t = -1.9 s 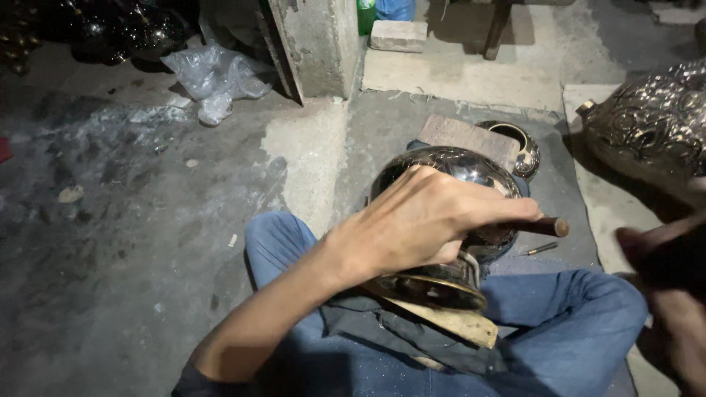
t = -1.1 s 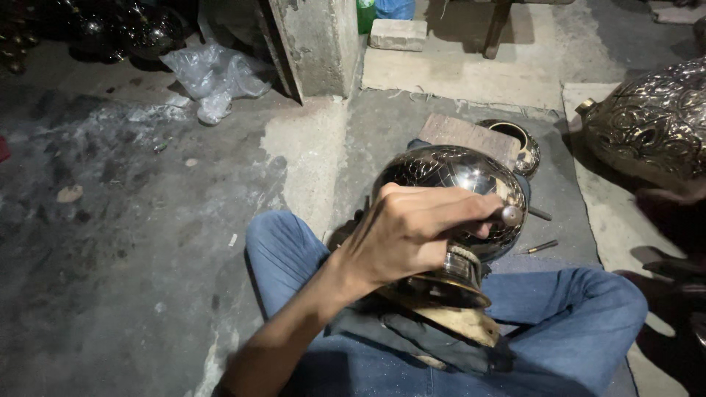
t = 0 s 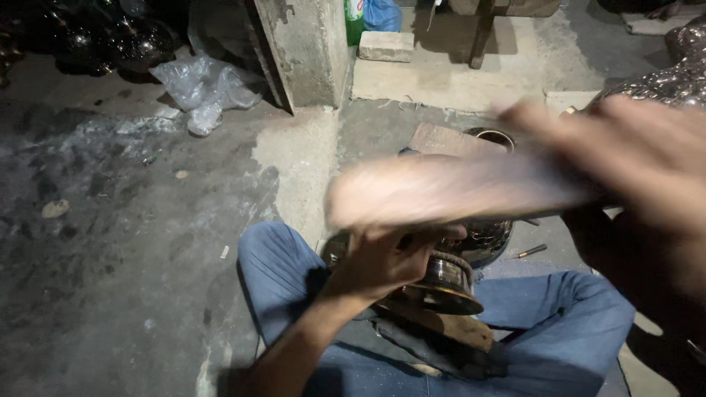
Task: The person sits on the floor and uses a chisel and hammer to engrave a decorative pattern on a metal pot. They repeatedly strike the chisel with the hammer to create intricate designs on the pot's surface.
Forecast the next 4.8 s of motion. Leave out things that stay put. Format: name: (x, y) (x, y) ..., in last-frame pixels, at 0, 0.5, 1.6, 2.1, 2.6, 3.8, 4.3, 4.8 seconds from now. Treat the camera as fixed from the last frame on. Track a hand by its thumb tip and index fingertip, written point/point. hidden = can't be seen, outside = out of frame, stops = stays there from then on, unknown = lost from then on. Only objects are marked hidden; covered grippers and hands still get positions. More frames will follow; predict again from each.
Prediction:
metal chisel: hidden hidden (489, 229) (499, 195) (505, 193) (470, 196) (493, 196) (486, 200)
flat wooden hammer stick with red tape: (491, 187) (500, 202) (570, 252) (639, 178) (597, 140) (639, 132) (675, 197) (552, 204)
left hand: (432, 235)/(457, 226) (441, 253)/(463, 205) (448, 226)/(500, 228) (465, 211)/(508, 176) (469, 209)/(504, 186) (464, 223)/(481, 187) (455, 204)/(502, 183) (435, 223)/(480, 225)
right hand: (546, 179)/(481, 123) (563, 194)/(516, 135) (586, 262)/(599, 176) (599, 208)/(599, 153) (578, 166)/(560, 129) (566, 180)/(561, 123) (582, 206)/(577, 162) (615, 260)/(602, 231)

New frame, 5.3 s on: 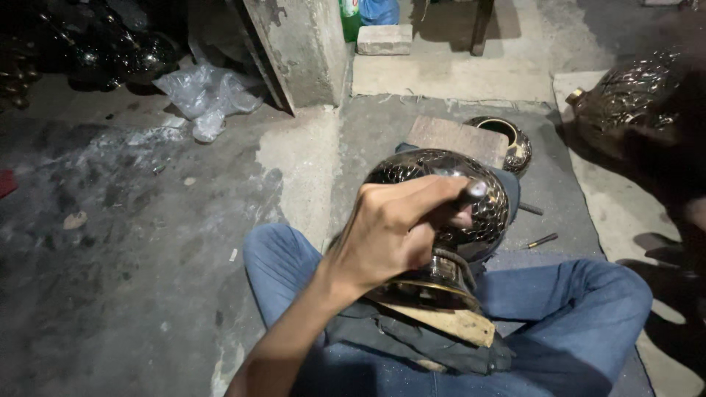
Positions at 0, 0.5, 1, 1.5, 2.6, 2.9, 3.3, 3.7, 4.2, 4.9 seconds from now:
metal chisel: (470, 195) hidden hidden hidden hidden hidden (516, 234) (477, 206) (484, 219) hidden
flat wooden hammer stick with red tape: (675, 138) (534, 183) (547, 200) (495, 226) (523, 191) (539, 206) (679, 237) (656, 296) (605, 260) (548, 225)
left hand: (426, 219)/(463, 185) (446, 218)/(482, 207) (425, 228)/(448, 225) (430, 243)/(445, 240) (433, 243)/(466, 224) (437, 238)/(469, 206) (454, 222)/(514, 222) (445, 202)/(490, 192) (433, 225)/(482, 210) (445, 228)/(484, 234)
right hand: (595, 177)/(582, 146) (610, 178)/(577, 130) (596, 198)/(560, 122) (584, 207)/(528, 137) (588, 184)/(560, 134) (614, 203)/(573, 142) (626, 261)/(629, 207) (590, 307)/(610, 303) (586, 315)/(616, 285) (625, 252)/(582, 187)

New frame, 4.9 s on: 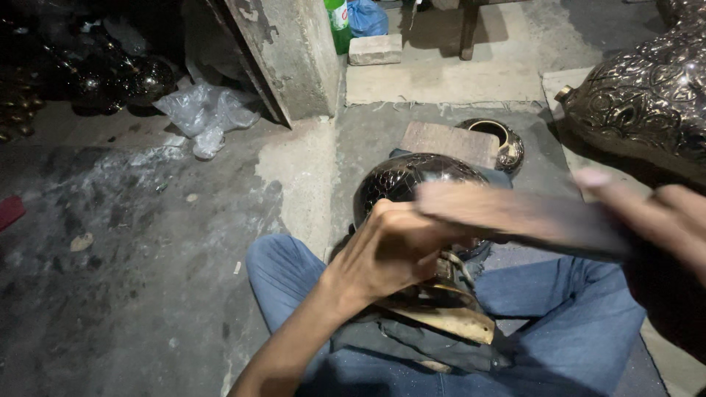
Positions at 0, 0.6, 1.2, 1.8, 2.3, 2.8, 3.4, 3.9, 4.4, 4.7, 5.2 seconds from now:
metal chisel: hidden hidden hidden (474, 231) (480, 228) (503, 245) (536, 269) (495, 228) (439, 235) (441, 236) hidden
flat wooden hammer stick with red tape: (541, 221) (541, 234) (488, 232) (626, 138) (687, 222) (564, 237) (652, 340) (599, 276) (592, 222) (505, 259) (510, 248)
left hand: (439, 229)/(477, 232) (438, 264)/(433, 255) (421, 248)/(417, 248) (444, 231)/(470, 215) (450, 235)/(473, 223) (448, 240)/(477, 242) (506, 246)/(559, 252) (470, 233)/(519, 223) (431, 242)/(448, 228) (443, 257)/(448, 230) (420, 256)/(434, 218)
right hand: (616, 243)/(570, 182) (630, 255)/(546, 200) (585, 235)/(511, 175) (583, 239)/(607, 188) (607, 269)/(608, 226) (610, 273)/(622, 203) (593, 295)/(644, 281) (548, 300)/(581, 290) (575, 271)/(599, 205) (578, 228)/(574, 194) (588, 224)/(538, 154)

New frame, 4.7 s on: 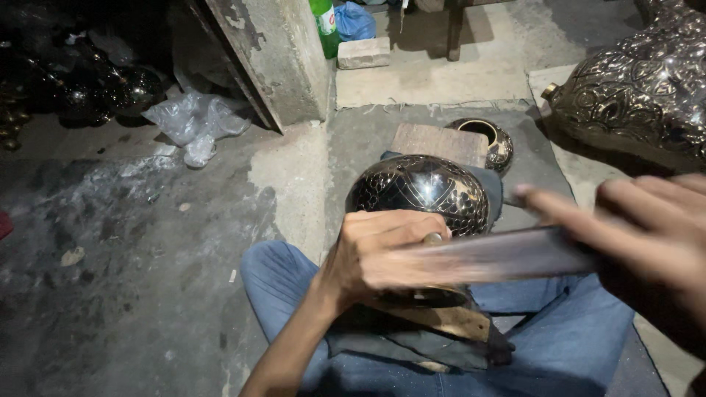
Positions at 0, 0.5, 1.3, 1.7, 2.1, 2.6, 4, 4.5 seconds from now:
metal chisel: (432, 237) hidden hidden hidden hidden (474, 241) hidden (256, 201)
flat wooden hammer stick with red tape: (496, 257) (500, 246) (536, 243) (518, 244) (522, 248) (600, 219) (547, 258) (608, 253)
left hand: (434, 258)/(439, 230) (413, 257)/(425, 219) (430, 250)/(439, 220) (425, 250)/(445, 231) (421, 268)/(453, 224) (437, 237)/(470, 232) (460, 256)/(464, 250) (267, 199)/(257, 193)
right hand: (566, 223)/(560, 190) (574, 220)/(522, 153) (597, 252)/(561, 178) (606, 260)/(567, 183) (600, 256)/(576, 186) (629, 261)/(597, 200) (602, 285)/(591, 222) (576, 284)/(607, 290)

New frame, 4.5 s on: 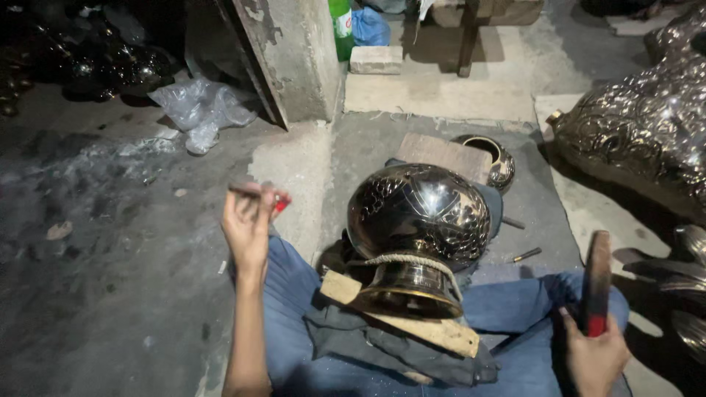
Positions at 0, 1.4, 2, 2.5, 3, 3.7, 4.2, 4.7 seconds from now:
metal chisel: (258, 194) (442, 203) (460, 204) (472, 222) (482, 240) (461, 216) hidden hidden
flat wooden hammer stick with red tape: (598, 283) (560, 246) (588, 113) (539, 207) (630, 263) (535, 217) (471, 186) (432, 214)
left hand: (269, 193)/(260, 186) (424, 212)/(447, 187) (445, 226)/(462, 195) (438, 233)/(471, 212) (424, 233)/(475, 229) (436, 235)/(457, 208) (428, 233)/(437, 220) (405, 246)/(416, 241)
right hand: (563, 310)/(593, 320) (536, 277)/(551, 294) (544, 219)/(543, 164) (571, 249)/(552, 165) (568, 282)/(568, 200) (567, 276)/(565, 200) (536, 221)/(512, 155) (524, 210)/(494, 152)

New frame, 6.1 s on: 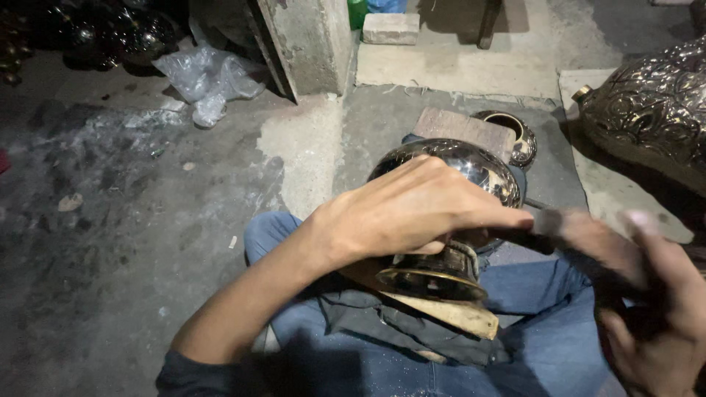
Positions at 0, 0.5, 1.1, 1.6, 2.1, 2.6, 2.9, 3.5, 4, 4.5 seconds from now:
metal chisel: (521, 237) (441, 192) (470, 213) (495, 231) (510, 242) (474, 210) (466, 197) (448, 204) (435, 211) (423, 218)
flat wooden hammer stick with red tape: (601, 251) (660, 258) (542, 193) (665, 251) (591, 258) (571, 258) (621, 244) (556, 205) (524, 188) (593, 152)
left hand: (454, 228)/(533, 218) (451, 210)/(460, 188) (461, 215)/(465, 205) (462, 229)/(485, 216) (459, 209)/(526, 228) (445, 211)/(490, 214) (442, 216)/(468, 186) (450, 221)/(471, 197) (440, 220)/(442, 224) (426, 226)/(435, 209)
right hand: (621, 301)/(634, 260) (598, 271)/(635, 232) (600, 249)/(618, 194) (607, 259)/(618, 198) (602, 283)/(624, 224) (555, 294)/(594, 243) (589, 281)/(647, 223) (627, 234)/(642, 169) (602, 161)/(552, 103) (589, 171)/(557, 97)

